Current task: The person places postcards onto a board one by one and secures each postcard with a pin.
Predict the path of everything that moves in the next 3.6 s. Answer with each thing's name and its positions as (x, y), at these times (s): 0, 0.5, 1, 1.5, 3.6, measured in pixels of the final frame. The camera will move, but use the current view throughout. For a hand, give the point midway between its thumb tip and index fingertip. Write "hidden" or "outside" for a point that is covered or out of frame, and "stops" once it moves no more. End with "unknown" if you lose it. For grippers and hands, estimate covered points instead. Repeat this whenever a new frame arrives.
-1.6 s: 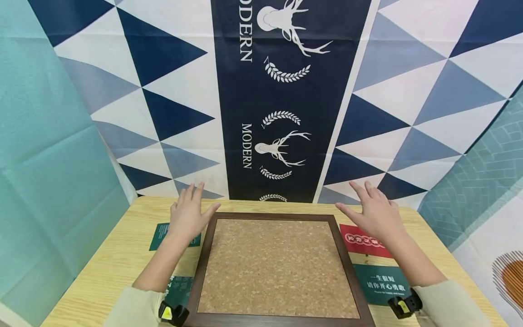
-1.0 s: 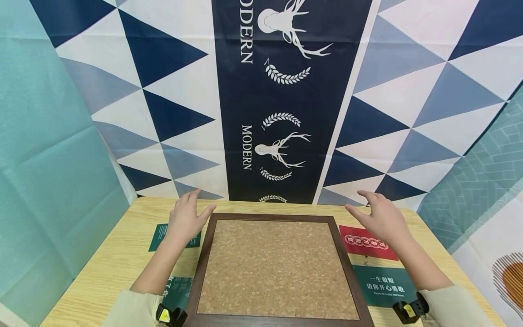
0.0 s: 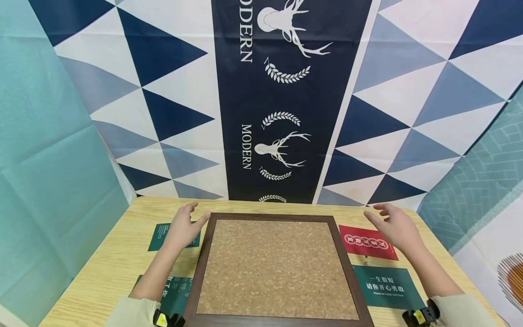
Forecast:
left hand: (211, 208) (210, 214) (210, 219) (212, 225) (215, 237)
right hand: (377, 210) (384, 218) (392, 225) (398, 232) (402, 260)

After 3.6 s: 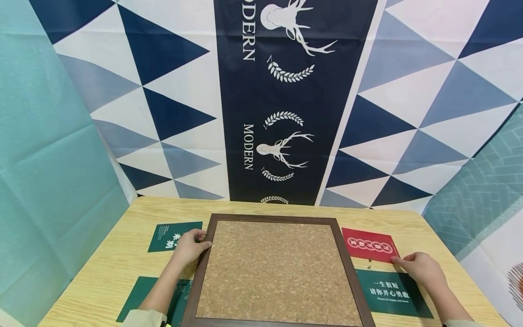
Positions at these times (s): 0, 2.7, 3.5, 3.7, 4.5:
red postcard: (370, 245) (383, 235) (373, 230) (371, 229) (357, 225)
right hand: (407, 265) (417, 236) (406, 238) (403, 235) (390, 230)

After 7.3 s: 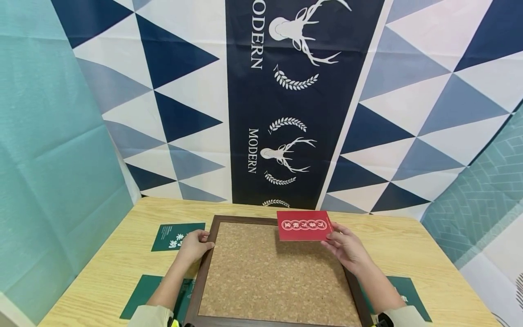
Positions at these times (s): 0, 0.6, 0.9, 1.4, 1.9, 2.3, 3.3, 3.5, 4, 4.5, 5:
red postcard: (304, 225) (295, 226) (291, 226) (285, 225) (276, 225) (272, 225) (259, 227) (257, 227) (253, 228) (249, 230) (246, 231)
right hand: (338, 228) (328, 228) (324, 228) (318, 227) (309, 226) (304, 227) (291, 229) (288, 229) (283, 230) (280, 231) (275, 234)

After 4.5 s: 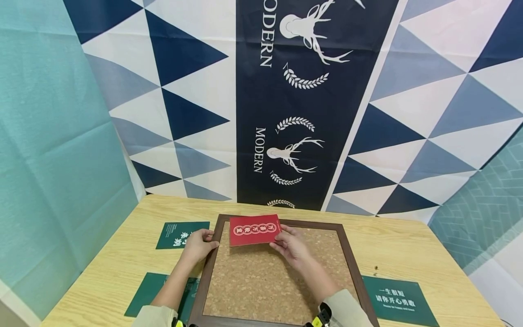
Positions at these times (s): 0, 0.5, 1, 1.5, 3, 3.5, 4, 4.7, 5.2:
red postcard: (254, 230) (251, 231) (250, 233) (249, 234) (246, 238) stops
right hand: (285, 232) (280, 234) (279, 235) (277, 236) (278, 244) (279, 246) (279, 248) (286, 242) (295, 238)

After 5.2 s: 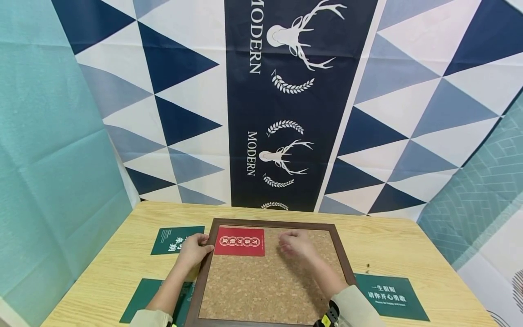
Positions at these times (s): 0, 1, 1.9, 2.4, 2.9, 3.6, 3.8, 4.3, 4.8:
right hand: (288, 238) (305, 234) (315, 233) (324, 235) (331, 235) (342, 237) (345, 237) (354, 239) (362, 243)

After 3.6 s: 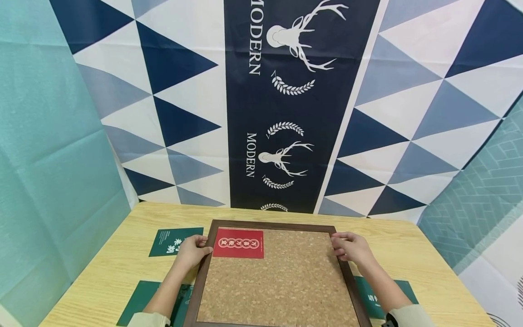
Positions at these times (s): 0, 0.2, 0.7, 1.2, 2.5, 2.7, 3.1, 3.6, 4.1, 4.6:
right hand: (342, 239) (345, 239) (353, 242) (362, 246) (376, 255) (377, 257) (377, 261) (379, 267) stops

